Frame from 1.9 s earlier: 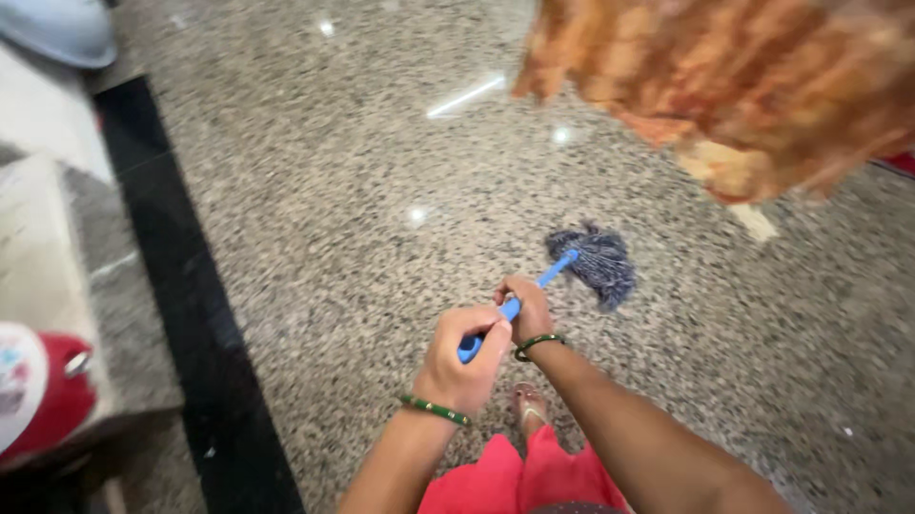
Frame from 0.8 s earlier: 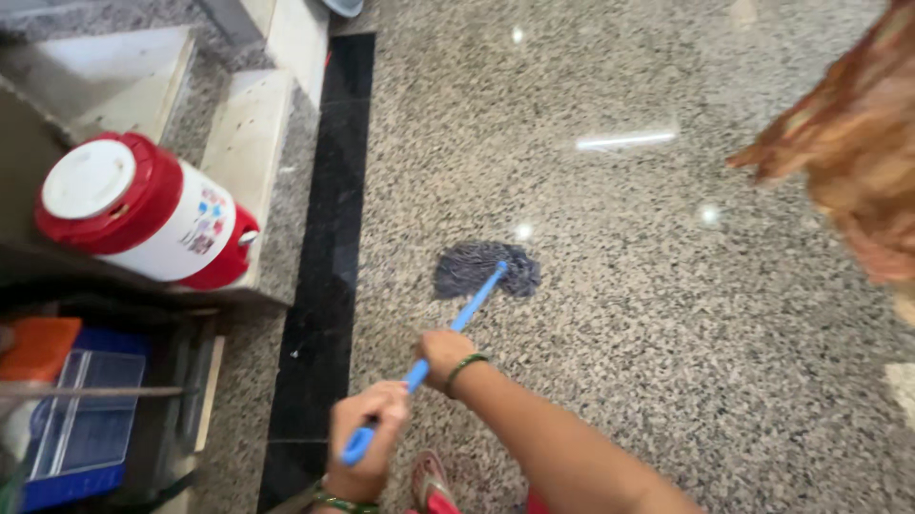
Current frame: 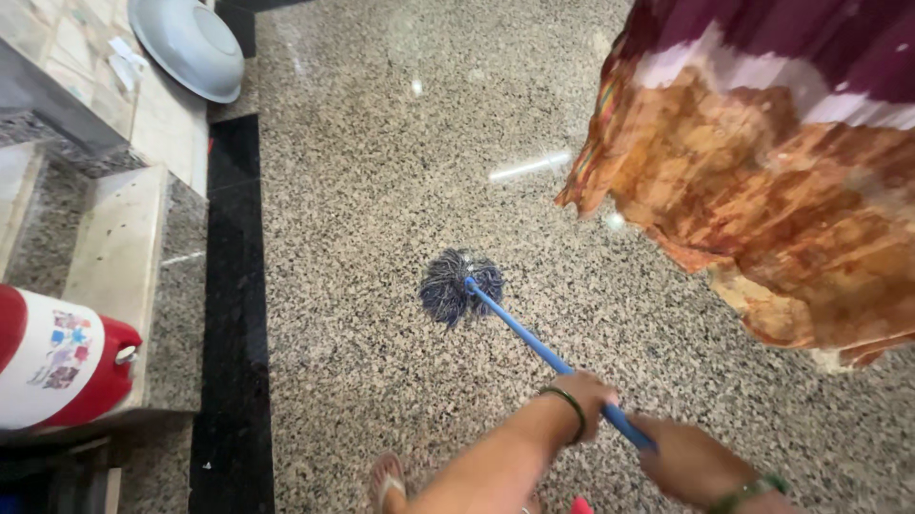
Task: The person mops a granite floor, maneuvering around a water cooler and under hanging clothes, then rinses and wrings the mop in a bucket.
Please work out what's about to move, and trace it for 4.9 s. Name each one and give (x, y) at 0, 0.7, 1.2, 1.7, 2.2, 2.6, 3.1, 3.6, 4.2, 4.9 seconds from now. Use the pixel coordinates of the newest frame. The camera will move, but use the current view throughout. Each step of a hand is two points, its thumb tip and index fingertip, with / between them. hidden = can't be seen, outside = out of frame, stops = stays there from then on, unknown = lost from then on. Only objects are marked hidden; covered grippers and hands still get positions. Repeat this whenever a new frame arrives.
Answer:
blue-handled string mop: (526, 337) (323, 276) (230, 339) (421, 371) (276, 451) outside outside outside outside outside
left hand: (591, 419)/(610, 406) (397, 314)/(400, 309) (326, 356)/(324, 348) (544, 375)/(527, 370) (379, 428)/(378, 421) outside/(166, 506) (157, 509)/(155, 503) (143, 499)/(127, 488) (158, 487)/(155, 479) outside
right hand: (640, 458)/(628, 419) (403, 317)/(401, 313) (323, 349)/(329, 343) (589, 374)/(566, 356) (385, 452)/(395, 431) outside outside/(172, 492) outside outside outside

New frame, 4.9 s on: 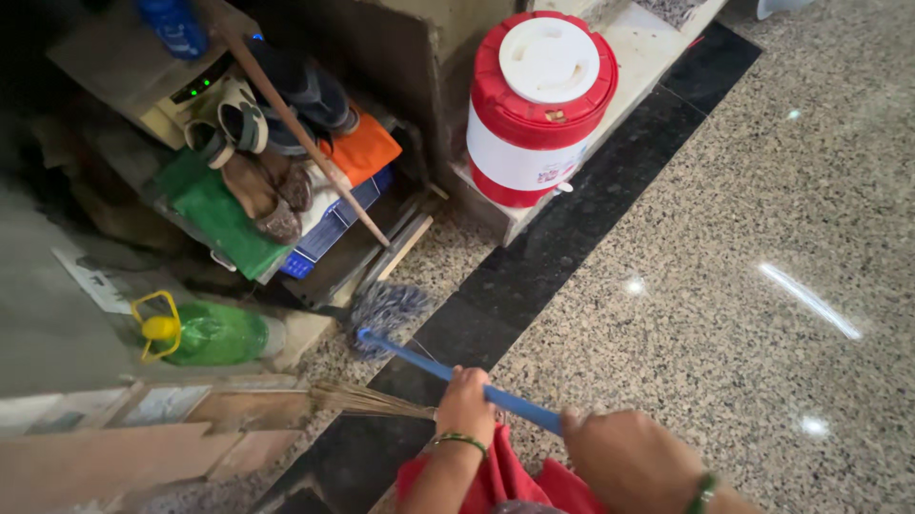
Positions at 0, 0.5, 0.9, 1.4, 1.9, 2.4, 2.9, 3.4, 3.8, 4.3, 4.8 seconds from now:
blue-handled string mop: (433, 367) (563, 390) (666, 388) (493, 272) (574, 298) (505, 247) (632, 366) (658, 385) (520, 295) (409, 358) (358, 384)
left hand: (490, 395)/(486, 383) (614, 417)/(613, 407) (735, 450)/(729, 439) (520, 329)/(520, 313) (621, 365)/(616, 337) (524, 308)/(526, 291) (659, 434)/(658, 407) (693, 443)/(687, 423) (548, 337)/(549, 323) (472, 383)/(468, 370) (432, 394)/(426, 384)
right hand: (586, 447)/(585, 422) outside/(765, 493) outside (611, 386)/(607, 371) (739, 424)/(733, 412) (610, 346)/(600, 324) outside outside (661, 395)/(633, 379) (578, 440)/(532, 403) (502, 440)/(478, 412)

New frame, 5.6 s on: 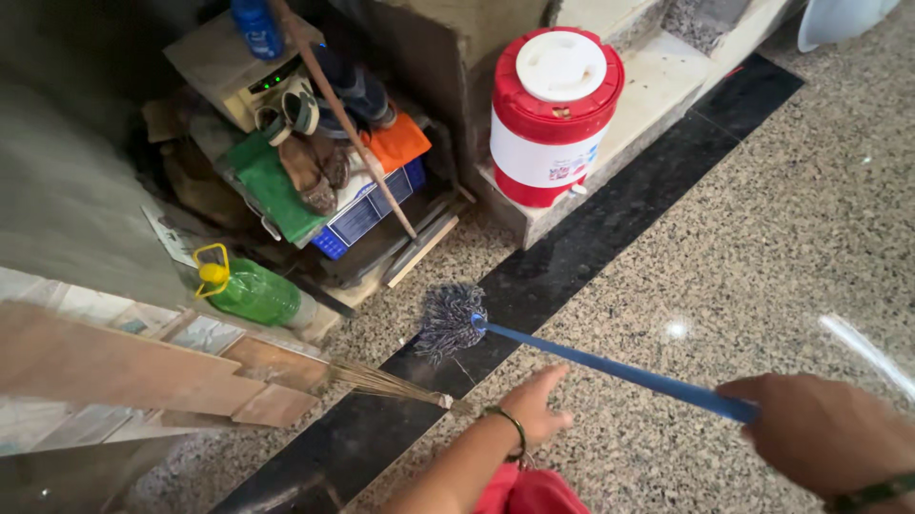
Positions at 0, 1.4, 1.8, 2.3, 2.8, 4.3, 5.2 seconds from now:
blue-handled string mop: (579, 357) (658, 399) (667, 398) (556, 368) (492, 382) (439, 445) (310, 436)
left hand: (570, 415)/(565, 360) (723, 454)/(725, 422) (754, 483)/(759, 446) (598, 449)/(602, 435) (534, 480)/(544, 469) outside (388, 482)/(391, 469)
right hand: (745, 436)/(723, 410) (866, 505)/(840, 465) outside/(912, 510) outside outside outside outside

